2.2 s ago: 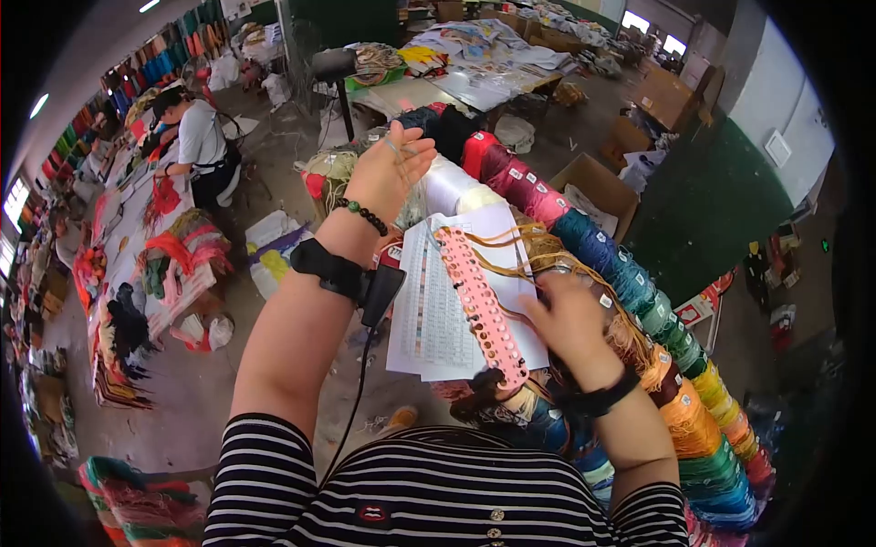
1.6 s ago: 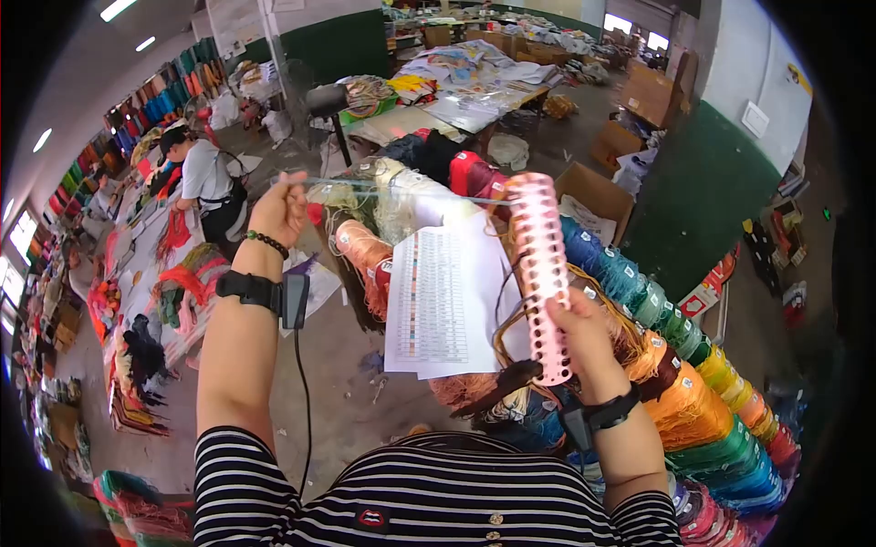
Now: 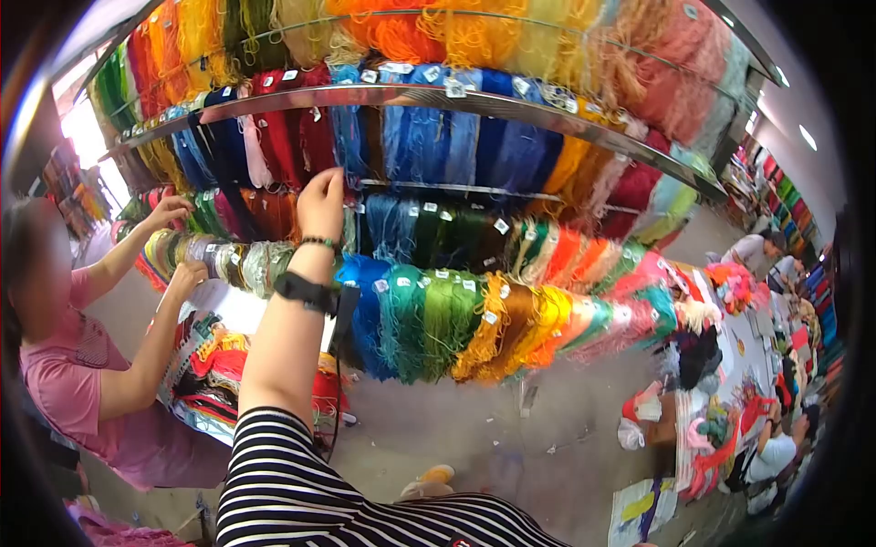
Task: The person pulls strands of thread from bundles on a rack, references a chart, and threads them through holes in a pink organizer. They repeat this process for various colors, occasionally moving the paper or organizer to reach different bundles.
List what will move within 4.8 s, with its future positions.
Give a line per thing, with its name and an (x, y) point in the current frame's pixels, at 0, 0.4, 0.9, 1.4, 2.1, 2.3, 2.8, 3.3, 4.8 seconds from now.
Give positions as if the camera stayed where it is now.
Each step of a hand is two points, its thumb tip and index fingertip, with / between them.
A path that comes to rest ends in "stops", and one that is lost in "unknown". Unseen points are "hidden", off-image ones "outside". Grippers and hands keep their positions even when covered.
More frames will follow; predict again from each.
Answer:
blue thread strand: hidden hidden hidden hidden hidden (341, 135) (352, 153) (520, 458) hidden
left hand: (340, 173)/(337, 170) (340, 104)/(329, 106) (333, 120)/(332, 120) (339, 142)/(342, 141) (343, 121)/(340, 124) (354, 121)/(348, 123) (365, 162)/(369, 165) (566, 528)/(562, 529) unknown
right hand: outside (643, 514)/(635, 515) (638, 517)/(628, 521) (634, 521)/(625, 526) (629, 521)/(619, 524) (629, 518)/(618, 521) (627, 523)/(615, 527) outside unknown

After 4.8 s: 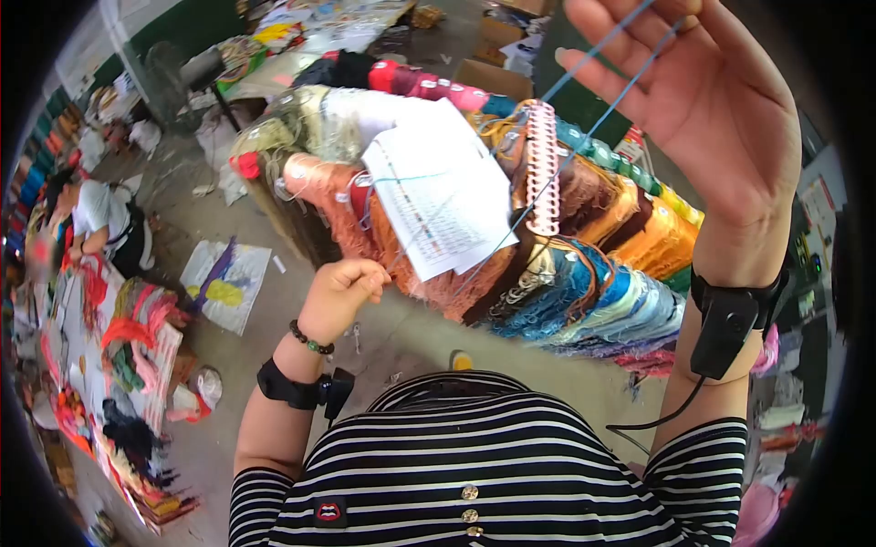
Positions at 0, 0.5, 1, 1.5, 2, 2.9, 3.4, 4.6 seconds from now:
pink thread organizer: (542, 168) (542, 168) (533, 172) (540, 170) (541, 173) (570, 166) (581, 162) (614, 198)
printed paper color chart: (438, 189) (438, 189) (438, 189) (438, 189) (438, 189) (438, 189) (438, 189) (448, 151)
blue thread strand: (589, 62) (657, 173) (518, 119) (518, 118) (511, 125) (510, 70) (535, 126) hidden
left hand: (379, 276)/(385, 282) (517, 160)/(517, 155) (525, 108)/(522, 109) (531, 109)/(524, 100) (519, 107)/(515, 95) (438, 20)/(448, 27) (330, 159)/(326, 163) (398, 112)/(391, 101)
right hand: outside/(679, 3) (780, 108)/(775, 103) (543, 109)/(540, 119) (544, 108)/(541, 118) (537, 115)/(538, 116) (578, 123)/(581, 129) (591, 123)/(586, 124) (632, 151)/(625, 151)

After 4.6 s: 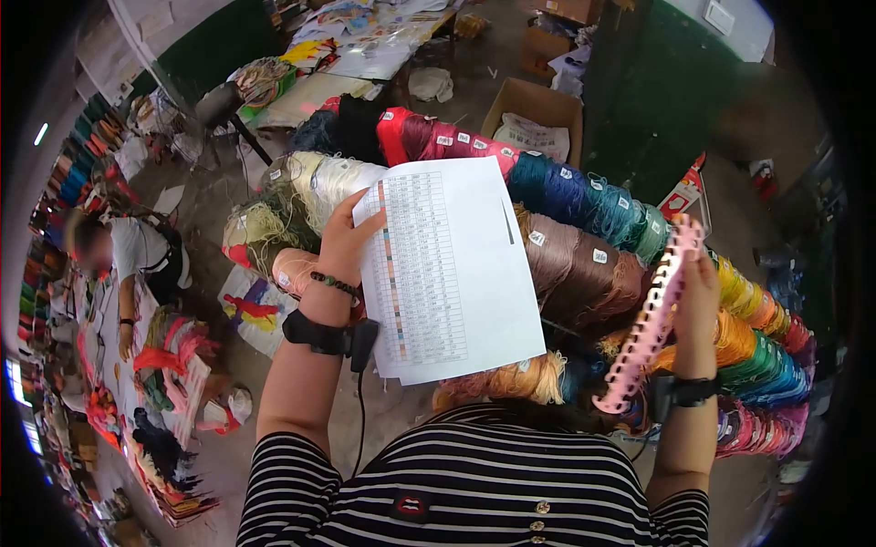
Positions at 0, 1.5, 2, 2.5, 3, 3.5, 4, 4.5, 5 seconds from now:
pink thread organizer: (656, 317) (670, 325) (743, 317) (700, 320) (638, 318) (640, 310) stops
printed paper color chart: (446, 269) (533, 257) (672, 248) (587, 284) (576, 274) stops
left hand: (384, 215)/(380, 193) (481, 189)/(483, 151) (644, 156)/(653, 143) (568, 217)/(557, 187) (306, 313)/(307, 306) (364, 344)/(361, 337) (356, 351)/(353, 348) (331, 317)/(332, 311) (372, 344)/(369, 340)
right hand: (690, 256)/(682, 252) (672, 345)/(669, 338) (738, 350)/(735, 333) (704, 357)/(699, 343) (672, 348)/(671, 346) (427, 355)/(428, 345) (406, 345)/(409, 339) (400, 335)/(398, 331) (401, 331)/(401, 330)

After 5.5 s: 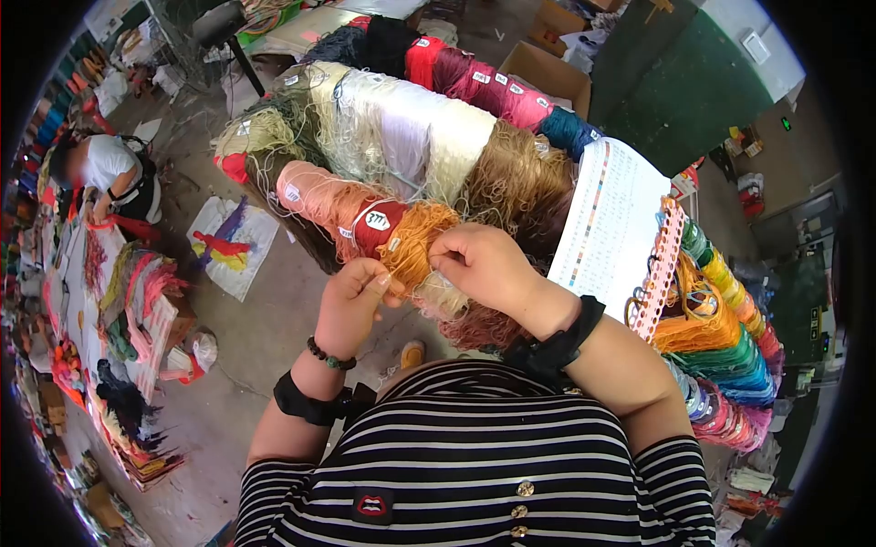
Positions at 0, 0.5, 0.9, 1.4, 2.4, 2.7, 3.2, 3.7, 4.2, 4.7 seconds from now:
pink thread organizer: (661, 273) (661, 273) (661, 273) (661, 273) (661, 273) (661, 273) (661, 288) (684, 293) (677, 293) (666, 295)
orange thread strand: (408, 283) (414, 289) (417, 281) (398, 287) (811, 372) (714, 272) (688, 237) (702, 244) (692, 244) (683, 249)
left hand: (386, 276)/(389, 281) (393, 281)/(395, 276) (402, 281)/(398, 278) (392, 294)/(394, 295) (496, 251)/(504, 220) (676, 253)/(672, 246) (676, 236)/(675, 216) (687, 254)/(693, 220) (690, 252)/(685, 228) (682, 253)/(678, 223)
right hand: (443, 261)/(443, 260) (442, 263)/(445, 259) (442, 263)/(445, 260) (419, 281)/(416, 269) unknown

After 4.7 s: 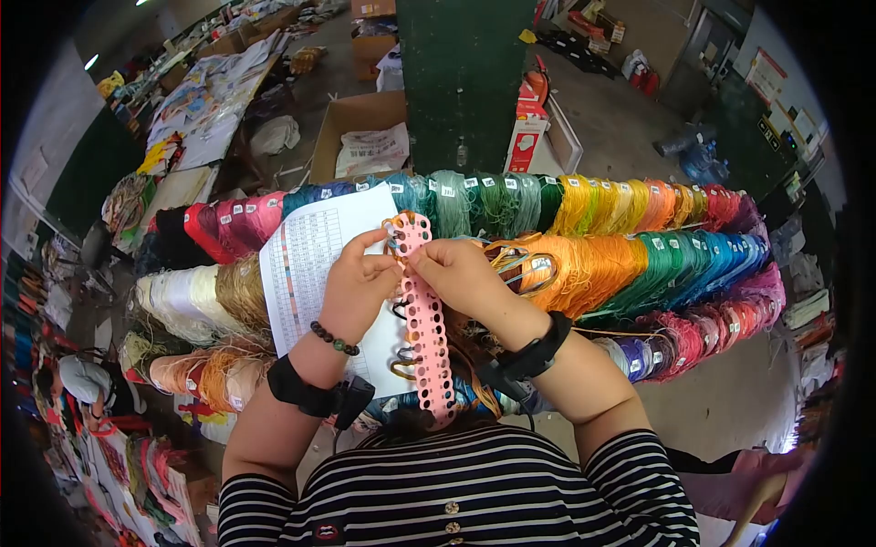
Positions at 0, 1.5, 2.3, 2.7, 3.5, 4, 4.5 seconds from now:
pink thread organizer: (424, 317) (418, 321) (418, 323) (419, 321) (459, 307) (448, 323) (459, 333)
orange thread strand: (404, 260) (384, 265) (382, 264) (396, 263) (323, 248) (324, 288) (369, 297)
left hand: (395, 270)/(384, 237) (369, 266)/(359, 243) (363, 260)/(363, 260) (374, 258)/(380, 244) (190, 226)/(203, 215) (361, 310)/(373, 288) (363, 290)/(372, 297)
right hand: (414, 259)/(416, 272) (409, 258)/(414, 257) (413, 259)/(417, 254) (418, 259)/(417, 254) (466, 284)/(463, 296) (452, 298)/(440, 300) (466, 307)/(461, 314)

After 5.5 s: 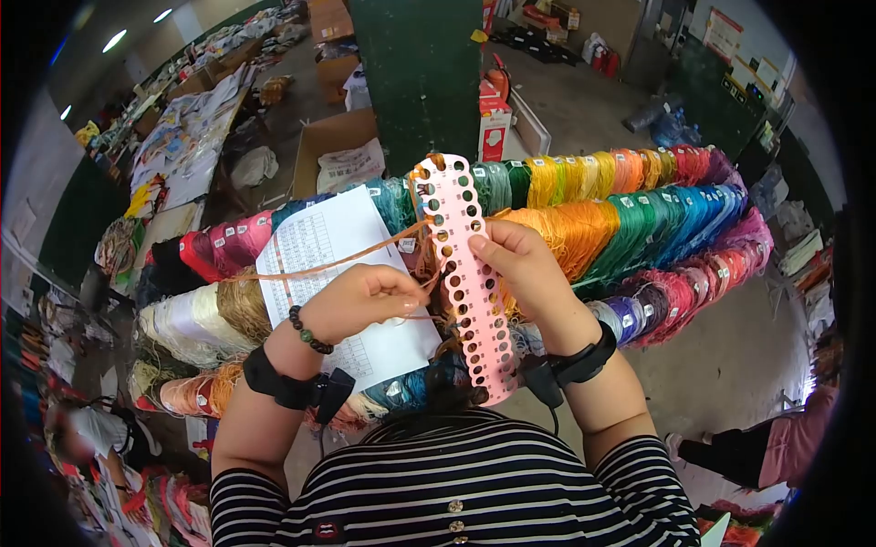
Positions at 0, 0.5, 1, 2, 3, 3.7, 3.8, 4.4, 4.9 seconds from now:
pink thread organizer: (467, 278) (465, 283) (464, 292) (457, 299) (468, 289) (471, 295) (468, 296) (469, 294) (530, 216)
left hand: (413, 304)/(421, 298) (412, 291)/(422, 273) (403, 293)/(404, 290) (427, 327)/(432, 316) (373, 399)/(376, 391) (194, 529)/(262, 541) outside outside outside
right hand: (472, 240)/(461, 247) (470, 238)/(459, 249) (469, 249)/(457, 254) (460, 255)/(449, 261) (466, 248)/(462, 259) (472, 254)/(468, 260) (468, 253)/(464, 259) (468, 249)/(472, 261) (540, 165)/(526, 162)

